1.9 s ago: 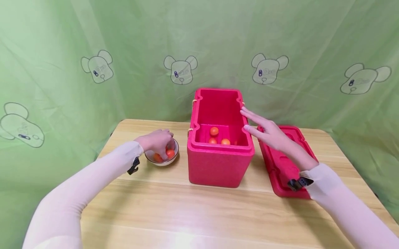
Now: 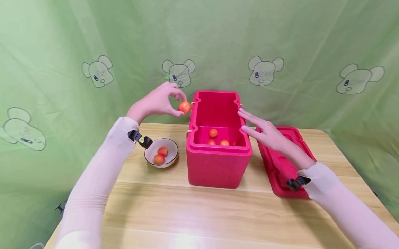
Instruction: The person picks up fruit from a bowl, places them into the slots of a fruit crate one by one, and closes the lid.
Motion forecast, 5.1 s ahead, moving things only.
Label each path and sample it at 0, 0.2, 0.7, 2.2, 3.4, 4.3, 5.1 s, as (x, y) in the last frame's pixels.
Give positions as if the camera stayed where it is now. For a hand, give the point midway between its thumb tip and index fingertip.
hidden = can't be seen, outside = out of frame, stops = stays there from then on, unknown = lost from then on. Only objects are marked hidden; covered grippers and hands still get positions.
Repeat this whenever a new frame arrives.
small orange-red fruit: (185, 107) (193, 103) (213, 100) (208, 119) hidden hidden hidden
left hand: (194, 109) (202, 105) (222, 102) (217, 120) (198, 109) (176, 143) (172, 153)

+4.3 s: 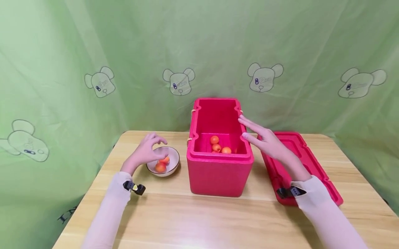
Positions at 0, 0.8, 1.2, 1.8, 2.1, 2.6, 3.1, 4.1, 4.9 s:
small orange-red fruit: (160, 167) (160, 167) (160, 166) (161, 166) (160, 165) (159, 165) (159, 163) (168, 132) (202, 108)
left hand: (177, 150) (173, 160) (170, 165) (172, 165) (171, 165) (171, 165) (170, 164) (180, 133) (212, 109)

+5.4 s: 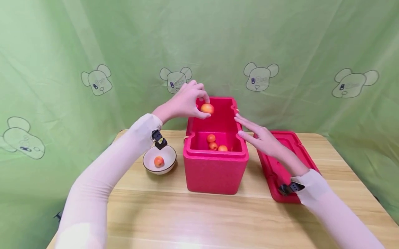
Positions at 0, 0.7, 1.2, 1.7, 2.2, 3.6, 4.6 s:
small orange-red fruit: (207, 109) (207, 117) (202, 121) (202, 127) (200, 141) stops
left hand: (217, 111) (218, 118) (214, 122) (214, 124) (211, 120) (167, 135) (170, 159)

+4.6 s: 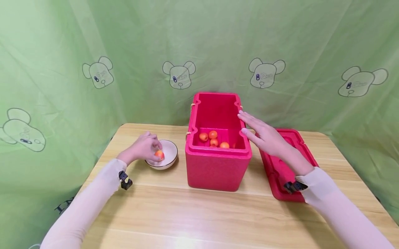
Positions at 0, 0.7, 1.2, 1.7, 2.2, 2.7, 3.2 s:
small orange-red fruit: (160, 155) (159, 155) (160, 150) (162, 126) (180, 106) (202, 96) (223, 93)
left hand: (171, 155) (171, 157) (172, 150) (174, 126) (192, 107) (214, 98) (235, 95)

